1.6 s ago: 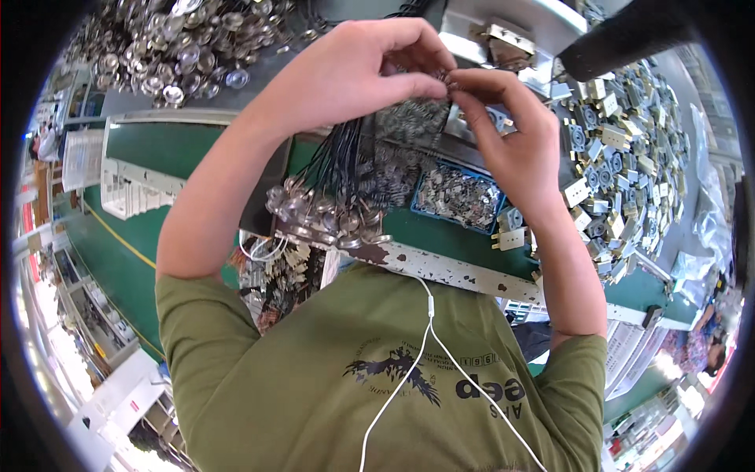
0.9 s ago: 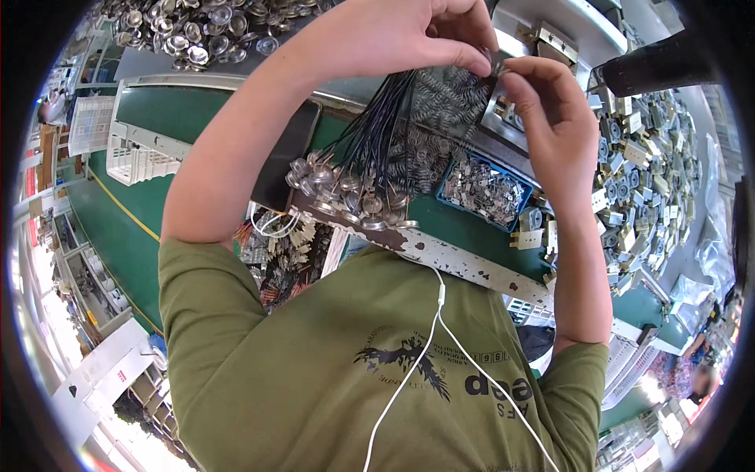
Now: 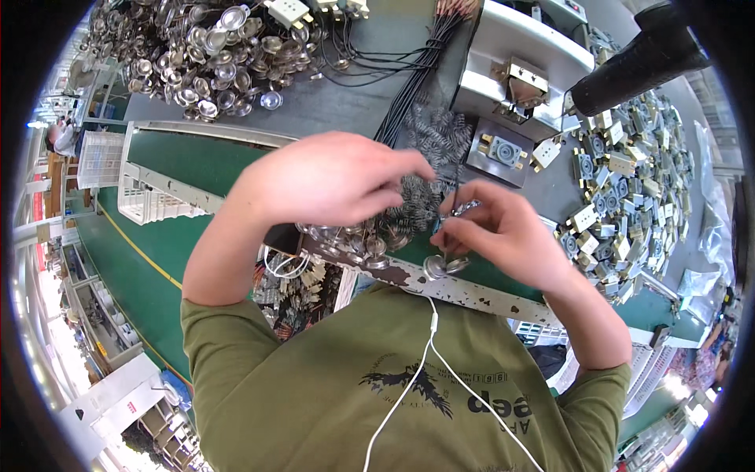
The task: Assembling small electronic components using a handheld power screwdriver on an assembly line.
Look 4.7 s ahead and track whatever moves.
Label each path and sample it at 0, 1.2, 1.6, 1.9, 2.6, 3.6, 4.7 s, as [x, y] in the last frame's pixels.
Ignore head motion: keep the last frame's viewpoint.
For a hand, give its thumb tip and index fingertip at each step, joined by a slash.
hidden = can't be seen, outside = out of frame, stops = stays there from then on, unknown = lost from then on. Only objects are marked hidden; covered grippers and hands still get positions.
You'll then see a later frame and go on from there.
round metal cap with black wire: [439, 267] [515, 163] [532, 230] [534, 233] [557, 210] [572, 138] [502, 207]
left hand: [386, 200]/[412, 182] [495, 133]/[494, 118] [503, 148]/[503, 137] [501, 152]/[502, 141] [505, 193]/[507, 177] [488, 173]/[495, 161] [474, 204]/[480, 186]
right hand: [451, 220]/[446, 208] [509, 169]/[507, 147] [510, 225]/[506, 206] [511, 227]/[508, 207] [538, 221]/[553, 178] [581, 154]/[569, 117] [523, 193]/[525, 152]

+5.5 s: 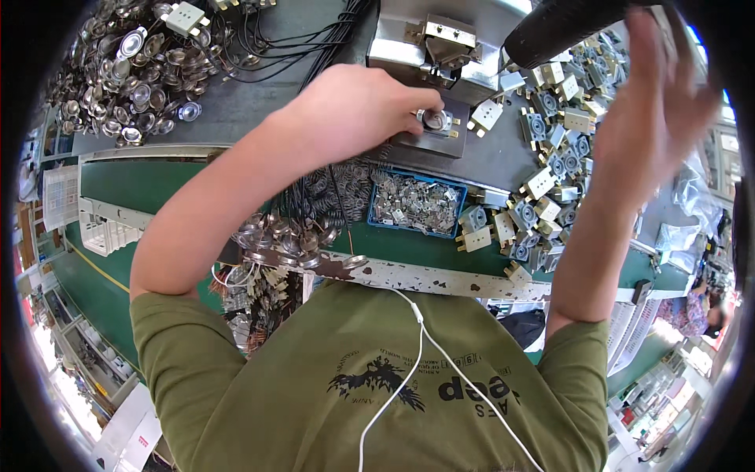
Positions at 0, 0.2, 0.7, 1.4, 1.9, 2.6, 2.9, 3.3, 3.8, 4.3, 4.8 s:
black power screwdriver: [572, 21] [584, 26] [588, 16] outside outside [587, 57] [571, 54] [556, 56] [579, 93] [604, 45] [602, 21]
left hand: [415, 131]/[421, 108] [421, 132]/[416, 110] [423, 129]/[420, 111] [425, 133]/[422, 112] [421, 133]/[421, 116] [422, 130]/[418, 108] [425, 126]/[420, 106] [422, 129]/[421, 110] [417, 182]/[421, 174] [411, 211]/[411, 205] [411, 207]/[416, 202]

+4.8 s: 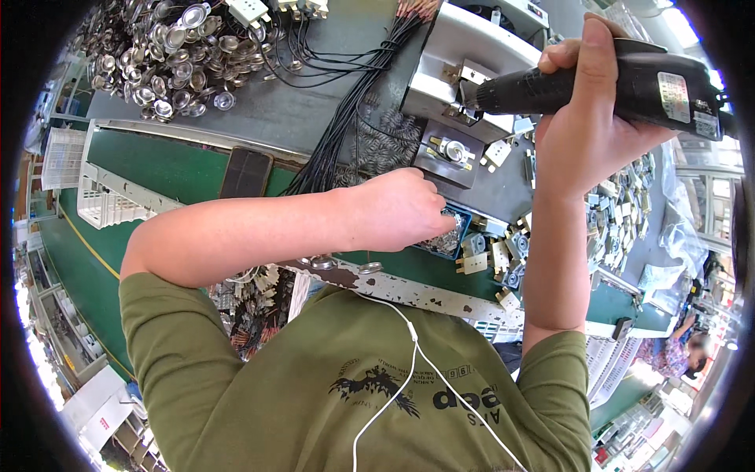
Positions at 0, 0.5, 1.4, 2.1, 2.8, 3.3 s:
black power screwdriver: [608, 86] [600, 70] [578, 99] [522, 86] [541, 85] [611, 123]
left hand: [418, 228]/[424, 224] [422, 226]/[437, 221] [425, 160]/[428, 154] [432, 155]/[430, 128] [430, 158]/[423, 143] [446, 167]/[454, 148]
right hand: [588, 31]/[620, 39] [566, 15]/[648, 38] [495, 57]/[551, 38] [481, 30]/[508, 13] [468, 52]/[493, 35] [606, 61]/[621, 42]

